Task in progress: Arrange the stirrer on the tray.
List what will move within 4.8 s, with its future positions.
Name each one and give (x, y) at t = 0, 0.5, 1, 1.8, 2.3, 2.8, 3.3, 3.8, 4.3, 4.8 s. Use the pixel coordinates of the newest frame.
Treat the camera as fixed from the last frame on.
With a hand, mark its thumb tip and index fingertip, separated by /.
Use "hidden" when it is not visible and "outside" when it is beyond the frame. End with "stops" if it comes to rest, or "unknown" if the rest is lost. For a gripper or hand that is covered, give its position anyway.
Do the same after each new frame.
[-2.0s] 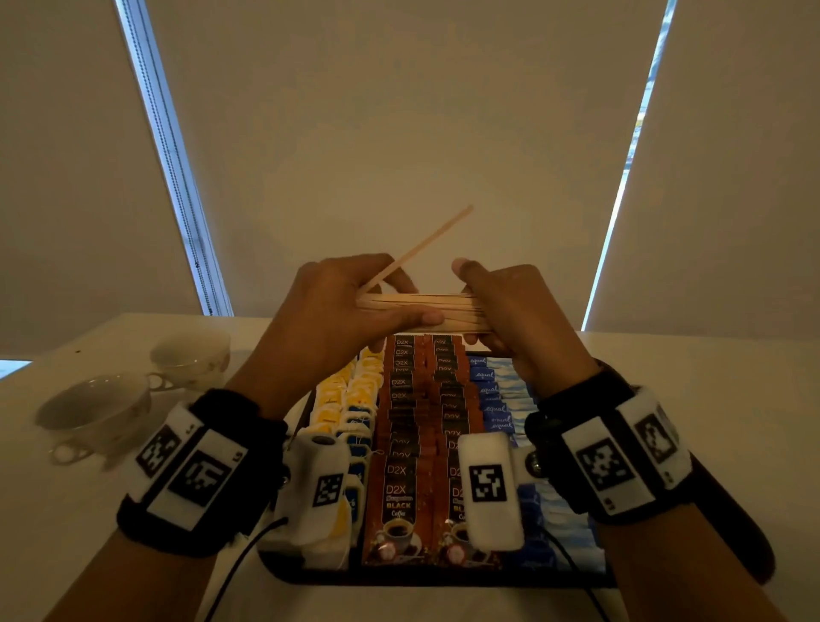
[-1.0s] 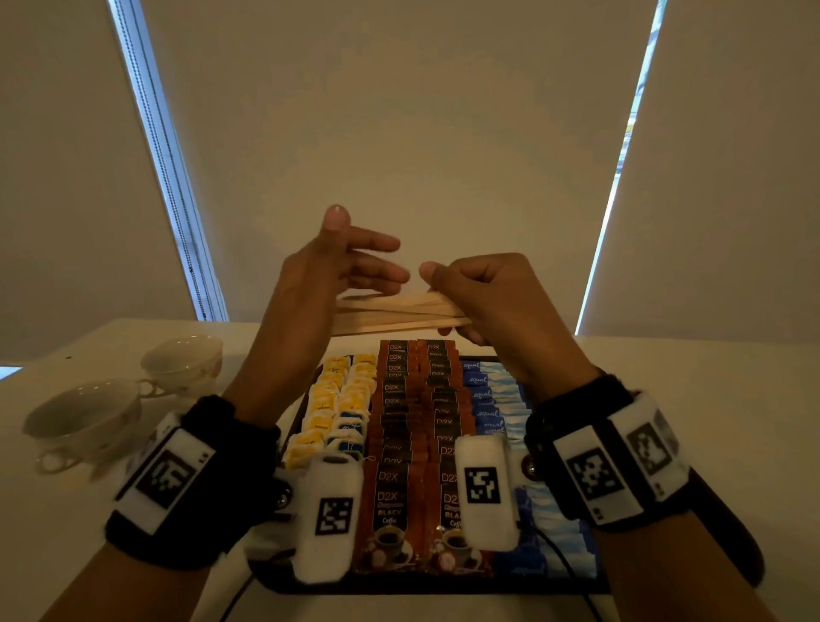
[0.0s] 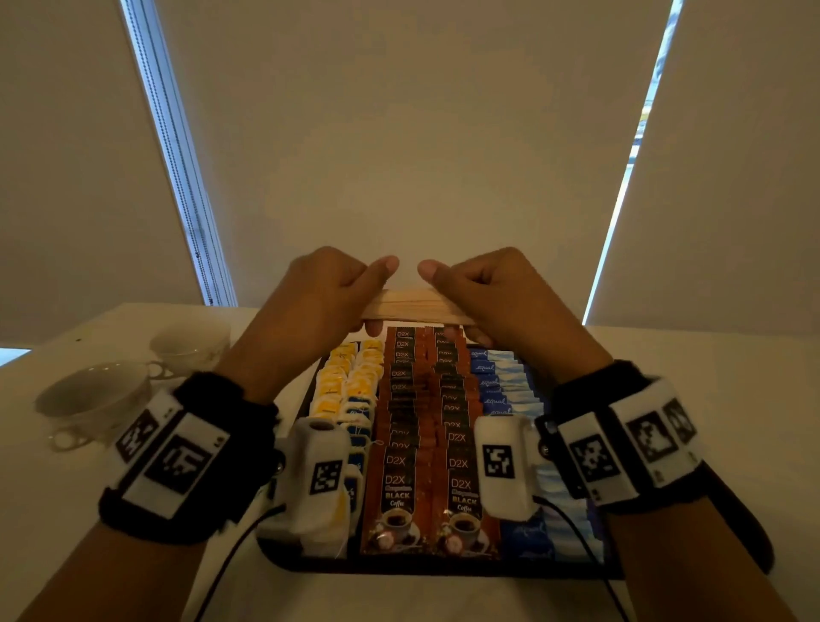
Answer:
thick bundle of wooden stirrers: (413, 307) (438, 310) (412, 305) (406, 302) (360, 320) (650, 378) (630, 410) (629, 417) (626, 432) (626, 432)
left hand: (394, 249)/(380, 322) (434, 276)/(407, 324) (354, 221)/(400, 261) (377, 259)/(374, 327) (372, 267)/(330, 328) unknown
right hand: (425, 259)/(438, 319) (447, 274)/(444, 306) (426, 270)/(435, 315) (409, 266)/(434, 310) (331, 330)/(352, 321) (608, 342)/(596, 372) (621, 402)/(622, 399) (613, 411)/(618, 410) (614, 434)/(638, 420) (621, 428)/(608, 393)

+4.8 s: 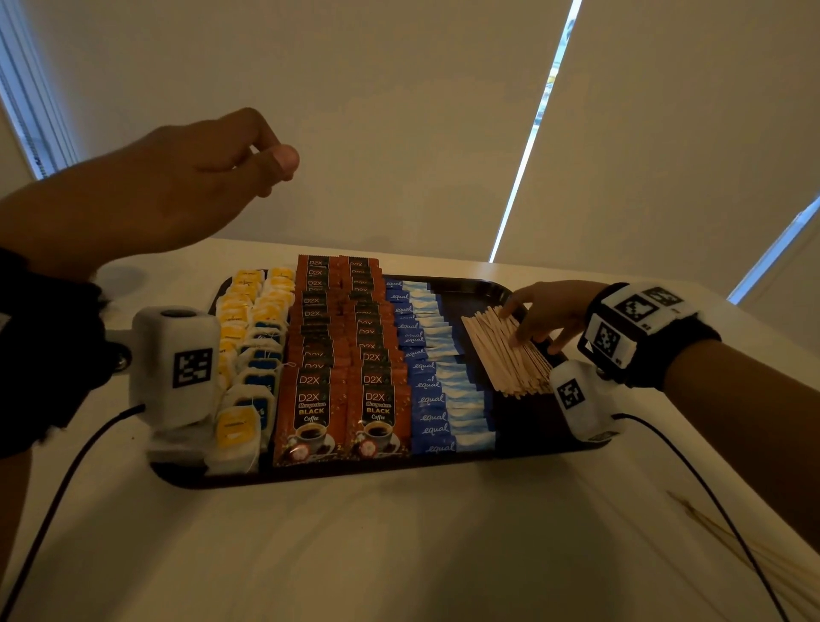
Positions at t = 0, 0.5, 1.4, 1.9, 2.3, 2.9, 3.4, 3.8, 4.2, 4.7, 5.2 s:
thin bundle of wooden stirrers: (753, 551) (753, 551) (753, 551) hidden hidden hidden hidden hidden hidden (331, 223) (370, 245)
right hand: (516, 344)/(507, 317) (503, 335)/(482, 317) unknown

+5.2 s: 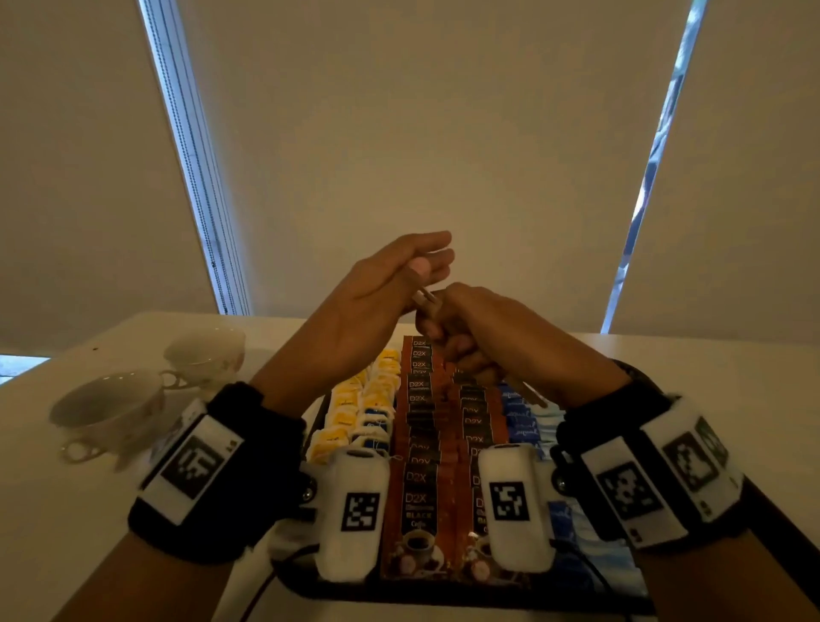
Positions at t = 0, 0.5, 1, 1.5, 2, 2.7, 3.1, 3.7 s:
thin bundle of wooden stirrers: (477, 344) (485, 293) (442, 305) (439, 305) (421, 296) (547, 336) (729, 445) (695, 448)
left hand: (421, 259)/(450, 237) (496, 331)/(492, 317) (412, 321)/(420, 355) (412, 268)/(433, 283) (402, 255)/(418, 285) (367, 257)/(395, 268) (388, 237)/(419, 255) (398, 243)/(424, 272)
right hand: (420, 296)/(438, 336) (489, 236)/(476, 252) (522, 224)/(479, 238) (465, 257)/(463, 318) (454, 243)/(457, 307) (540, 341)/(542, 354) (679, 431)/(715, 422) (664, 432)/(692, 423)

